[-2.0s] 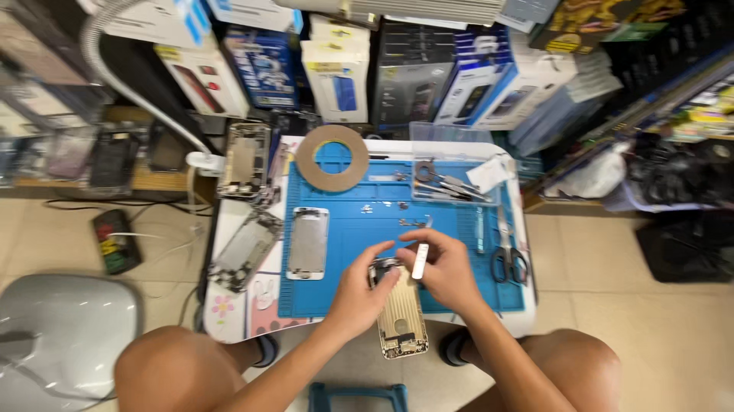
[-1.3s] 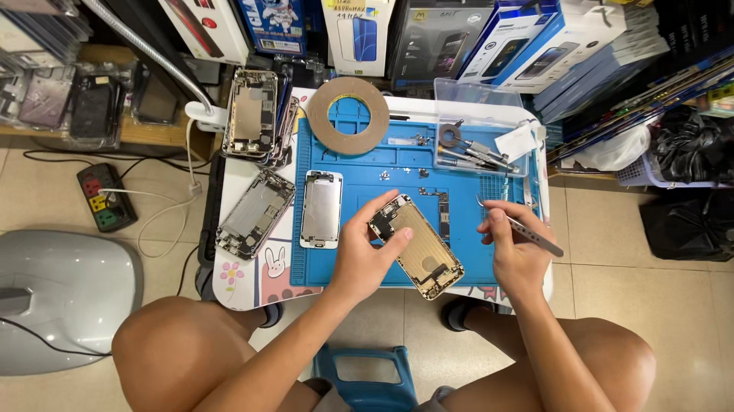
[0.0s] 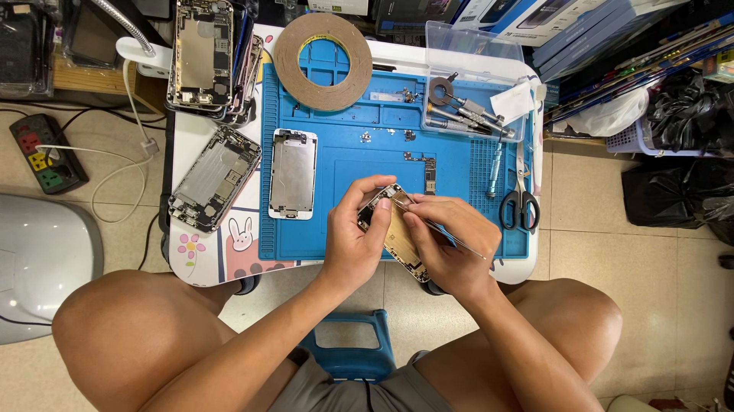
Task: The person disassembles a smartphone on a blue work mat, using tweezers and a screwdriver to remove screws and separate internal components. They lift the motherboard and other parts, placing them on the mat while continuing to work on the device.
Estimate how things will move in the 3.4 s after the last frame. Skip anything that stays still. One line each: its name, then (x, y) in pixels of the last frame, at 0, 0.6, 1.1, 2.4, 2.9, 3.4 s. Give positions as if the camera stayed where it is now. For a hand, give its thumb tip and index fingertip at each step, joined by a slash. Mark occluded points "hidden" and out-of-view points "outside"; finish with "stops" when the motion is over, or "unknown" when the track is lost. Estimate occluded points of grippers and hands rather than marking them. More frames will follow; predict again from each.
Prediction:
gold phone rear housing: (397, 233) (397, 234) (398, 234) (401, 238) (402, 247) (398, 247)
curved metal tweezers: (447, 233) (445, 234) (446, 235) (434, 233) (436, 227) (427, 228)

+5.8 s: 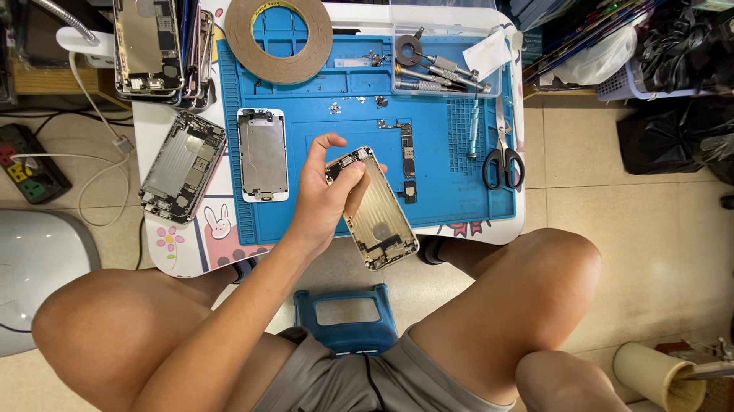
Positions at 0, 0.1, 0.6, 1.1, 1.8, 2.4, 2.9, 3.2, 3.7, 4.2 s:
gold phone rear housing: (372, 207) (372, 204) (335, 150) (345, 155) (339, 153) (346, 164) stops
curved metal tweezers: hidden hidden (576, 149) (477, 177) (458, 178) stops
gray precision screwdriver: (447, 65) (447, 65) (447, 65) (447, 65) (447, 65) (447, 65) (447, 65) (455, 67) (513, 60) (318, 166)
left hand: (362, 170)/(351, 143) (361, 166)/(348, 146) (344, 117)/(331, 85) (378, 156)/(387, 140) (373, 159)/(379, 133) (378, 168)/(382, 146) (363, 173)/(374, 170) (364, 177)/(370, 170) (371, 173)/(367, 144) (326, 182)/(334, 182)

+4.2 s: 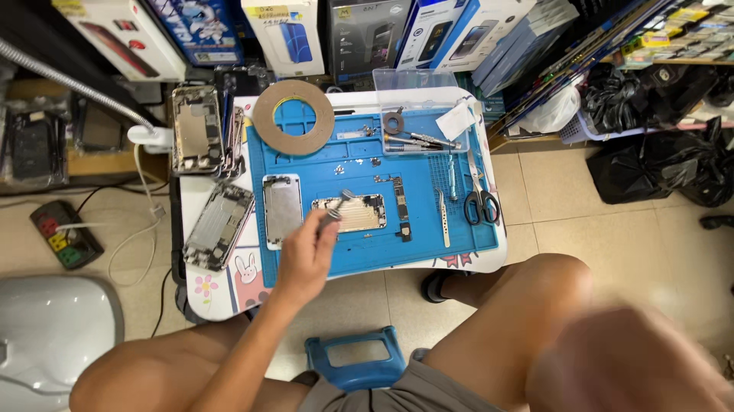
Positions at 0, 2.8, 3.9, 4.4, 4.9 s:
gray precision screwdriver: (331, 214) (369, 201) (405, 203) (397, 206) (395, 203)
left hand: (339, 225)/(345, 226) (371, 214)/(376, 210) (387, 221)/(384, 201) (376, 233)/(378, 224) (377, 235)/(380, 224)
right hand: (609, 309)/(637, 320) (644, 256)/(663, 274) (403, 196)/(402, 199) (392, 203)/(398, 204) (393, 203)/(397, 204)

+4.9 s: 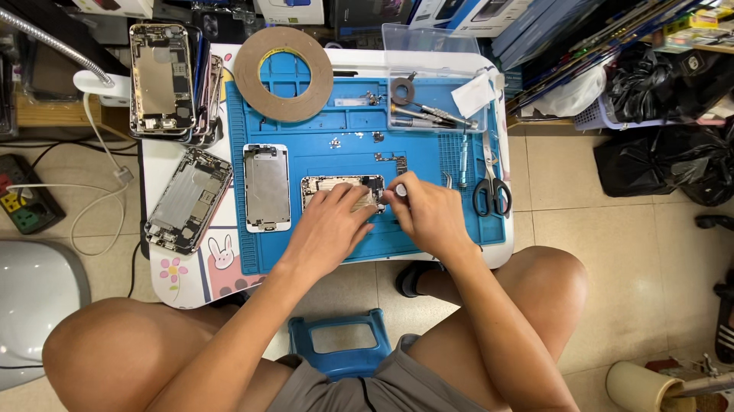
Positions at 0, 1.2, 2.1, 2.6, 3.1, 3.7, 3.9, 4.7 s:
gray precision screwdriver: (395, 193) (384, 192) (385, 190) (377, 191) (375, 192) (377, 196) (375, 193) (376, 190)
left hand: (371, 227)/(374, 216) (359, 198)/(340, 144) (371, 228)/(373, 212) (369, 230)/(368, 213) stops
right hand: (392, 194)/(397, 195) (393, 193)/(388, 189) stops

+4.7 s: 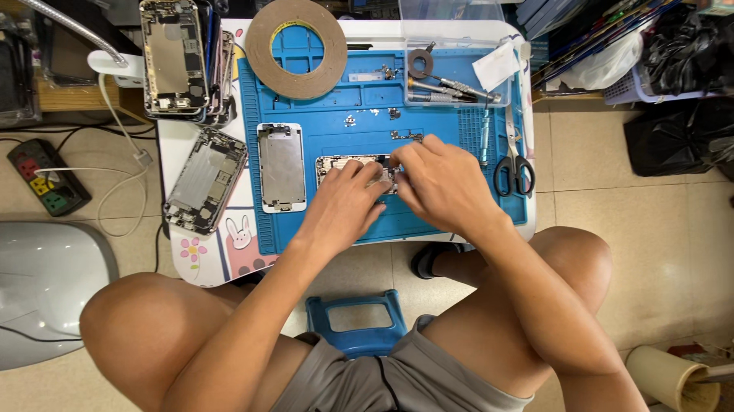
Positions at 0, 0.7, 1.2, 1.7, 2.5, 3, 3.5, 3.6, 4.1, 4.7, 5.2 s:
gray precision screwdriver: (395, 167) (394, 168) (398, 180) (402, 178) (398, 179) (401, 182) (401, 180) (401, 183) stops
right hand: (398, 173)/(403, 167) (399, 172)/(396, 164) (403, 187)/(397, 175) (403, 187)/(398, 174) (399, 186)/(397, 176) (400, 191)/(398, 175) (404, 188)/(401, 177) (405, 190)/(400, 180) (404, 191)/(405, 182) (402, 191)/(405, 182) (399, 184)/(406, 180)

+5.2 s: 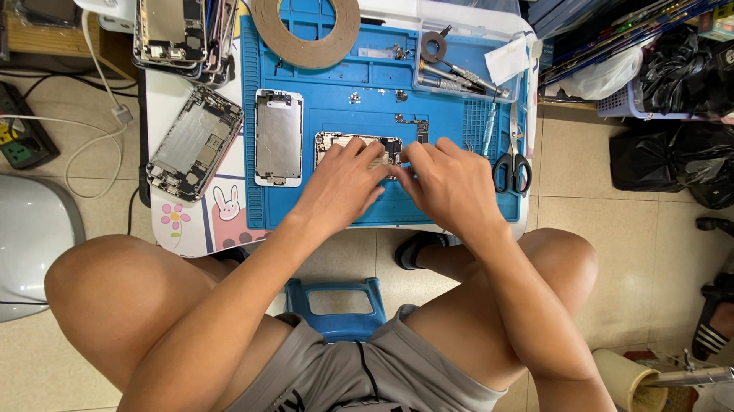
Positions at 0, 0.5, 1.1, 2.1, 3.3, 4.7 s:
gray precision screwdriver: (407, 169) (404, 174) (403, 174) (405, 171) (409, 171) (493, 68)
left hand: (380, 190)/(383, 178) (378, 191)/(384, 179) (381, 191)/(382, 178) (381, 190)/(384, 178) (381, 189)/(385, 177) (394, 173)/(388, 174)
right hand: (402, 168)/(409, 165) (405, 173)/(405, 169) (411, 171)/(405, 162) (409, 174)/(404, 164) (411, 171)/(407, 162) (495, 77)/(489, 66)

